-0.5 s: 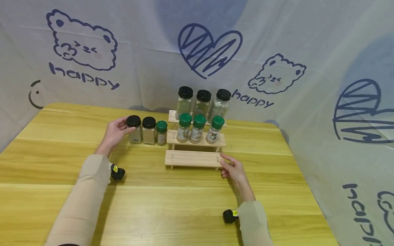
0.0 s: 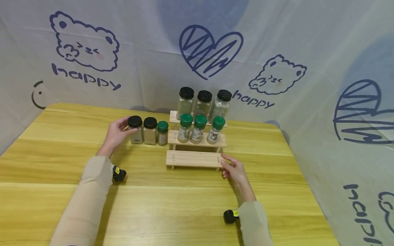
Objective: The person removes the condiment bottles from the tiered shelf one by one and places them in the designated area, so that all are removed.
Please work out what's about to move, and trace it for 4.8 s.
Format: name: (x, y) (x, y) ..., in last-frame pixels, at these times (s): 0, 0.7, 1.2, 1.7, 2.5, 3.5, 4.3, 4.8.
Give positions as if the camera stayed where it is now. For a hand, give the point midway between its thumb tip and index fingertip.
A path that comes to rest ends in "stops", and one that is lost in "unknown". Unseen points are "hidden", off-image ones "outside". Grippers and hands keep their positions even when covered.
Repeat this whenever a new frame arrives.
green-capped spice bottle: (185, 128) (185, 128) (185, 128) (185, 128) (185, 128) (185, 128) (181, 127) (172, 126)
left hand: (136, 122) (133, 125) (136, 126) (152, 127) (173, 124) (187, 120) (183, 118) (174, 118)

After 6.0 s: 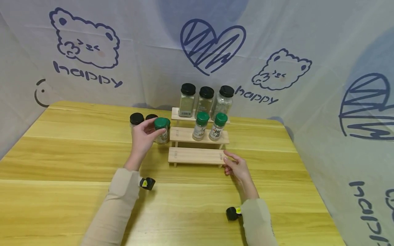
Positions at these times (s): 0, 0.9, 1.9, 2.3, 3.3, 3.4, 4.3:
green-capped spice bottle: (161, 131) (162, 140) stops
left hand: (163, 124) (163, 133) (163, 132) (162, 134) (164, 135) (165, 135) (183, 131)

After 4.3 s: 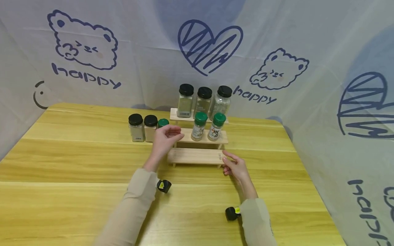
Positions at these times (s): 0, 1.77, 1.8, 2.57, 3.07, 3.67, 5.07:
green-capped spice bottle: (199, 126) (199, 127) (199, 127) (196, 129) (190, 132) (185, 137) (160, 145)
left hand: (181, 131) (202, 117) (202, 116) (198, 119) (192, 122) (186, 127) (162, 134)

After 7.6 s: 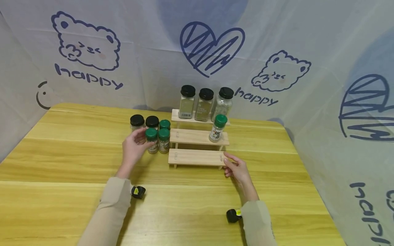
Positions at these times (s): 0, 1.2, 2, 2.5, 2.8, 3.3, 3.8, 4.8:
left hand: (151, 135) (161, 140) (181, 134) (194, 131) (201, 127) (211, 123) (217, 121) (218, 122)

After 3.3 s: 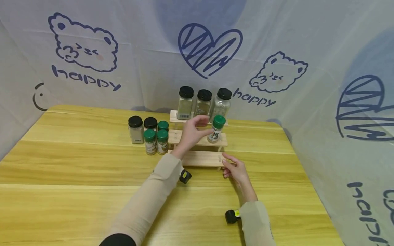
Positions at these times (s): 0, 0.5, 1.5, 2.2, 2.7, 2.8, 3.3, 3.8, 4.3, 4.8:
green-capped spice bottle with black lettering: (216, 129) (216, 129) (215, 130) (210, 132) (204, 135) (202, 136) (193, 137) (183, 137) (173, 138) (165, 139)
left hand: (209, 124) (215, 122) (216, 123) (211, 124) (206, 127) (204, 127) (194, 129) (185, 130) (175, 130) (167, 130)

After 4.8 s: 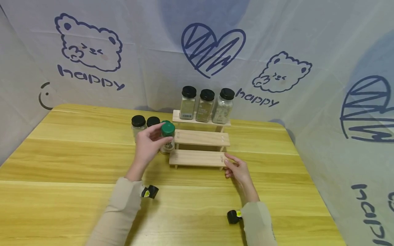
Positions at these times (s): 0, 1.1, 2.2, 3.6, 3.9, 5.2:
green-capped spice bottle with black lettering: (168, 138) (149, 140) (139, 140) stops
left hand: (170, 130) (150, 133) (141, 133) (141, 134) (139, 134) (145, 139)

